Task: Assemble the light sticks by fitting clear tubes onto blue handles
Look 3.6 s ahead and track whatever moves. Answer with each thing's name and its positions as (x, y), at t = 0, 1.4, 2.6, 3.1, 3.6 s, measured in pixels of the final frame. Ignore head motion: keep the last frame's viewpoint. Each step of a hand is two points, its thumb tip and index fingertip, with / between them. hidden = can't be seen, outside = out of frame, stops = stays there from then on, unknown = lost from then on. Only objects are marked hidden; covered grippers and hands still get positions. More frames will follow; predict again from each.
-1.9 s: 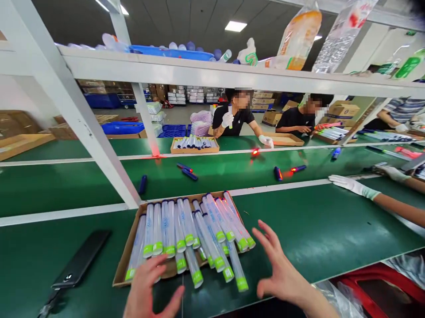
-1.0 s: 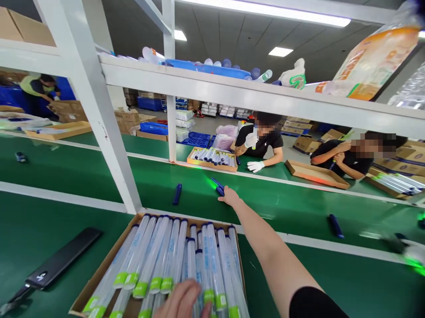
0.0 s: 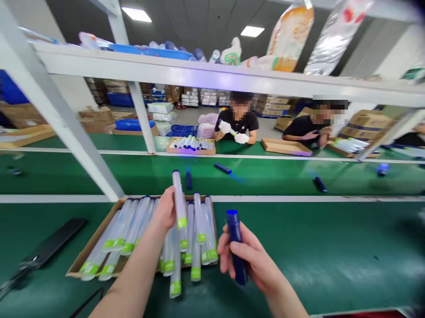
dark blue handle: (236, 247) (179, 273) hidden hidden hidden
clear tube with green label: (179, 200) (162, 211) (262, 261) (214, 211) hidden
left hand: (181, 190)/(184, 191) (150, 190)/(161, 195) (276, 272)/(264, 259) (220, 221)/(218, 205) (123, 220)/(120, 222)
right hand: (227, 244)/(221, 232) (179, 267)/(185, 260) unknown

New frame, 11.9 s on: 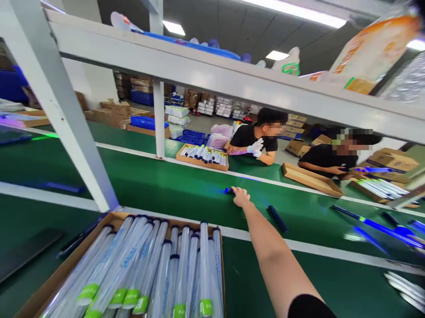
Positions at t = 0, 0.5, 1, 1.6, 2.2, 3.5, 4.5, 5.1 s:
dark blue handle: hidden (247, 212) outside outside outside hidden (287, 276) (287, 276)
clear tube with green label: hidden hidden outside hidden hidden outside (260, 246) (260, 246)
dark blue handle: hidden hidden hidden hidden hidden hidden (237, 219) outside
clear tube with green label: hidden hidden hidden hidden hidden hidden (173, 246) (191, 265)

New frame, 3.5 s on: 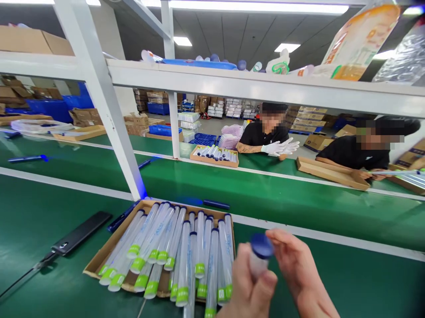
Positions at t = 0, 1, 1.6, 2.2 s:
clear tube with green label: (259, 265) (248, 194) stops
dark blue handle: hidden (247, 206) outside (232, 306)
clear tube with green label: hidden (193, 217) (209, 222) (209, 224)
left hand: (269, 280)/(263, 272) (192, 206)/(191, 201) (217, 208)/(207, 211) (215, 208)/(208, 221)
right hand: (298, 299)/(271, 248) (243, 207)/(244, 204) (229, 296)/(222, 290) (225, 299)/(224, 274)

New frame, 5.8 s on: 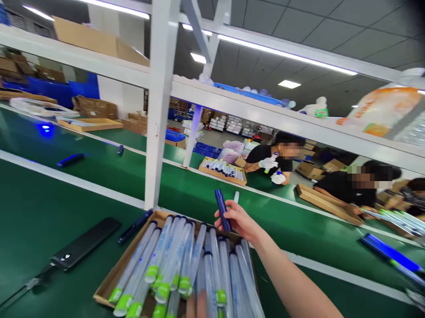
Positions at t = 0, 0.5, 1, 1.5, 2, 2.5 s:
dark blue handle: (222, 210) outside outside outside outside outside
clear tube with green label: hidden hidden hidden (250, 247) (248, 259) (256, 262)
right hand: (220, 207)/(217, 206) (291, 311)/(274, 304) outside outside outside outside

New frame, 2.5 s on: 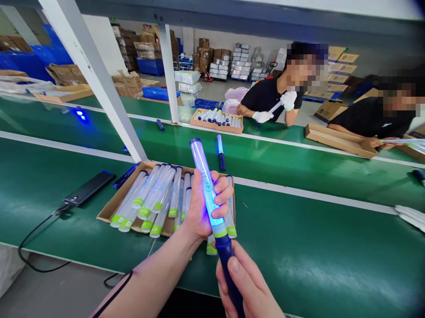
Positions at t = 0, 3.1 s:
dark blue handle: (230, 276) (302, 182)
clear tube with green label: (208, 187) (283, 158)
left hand: (202, 165)/(214, 179) (193, 158)/(196, 166)
right hand: (230, 256)/(220, 243) (223, 239)/(212, 234)

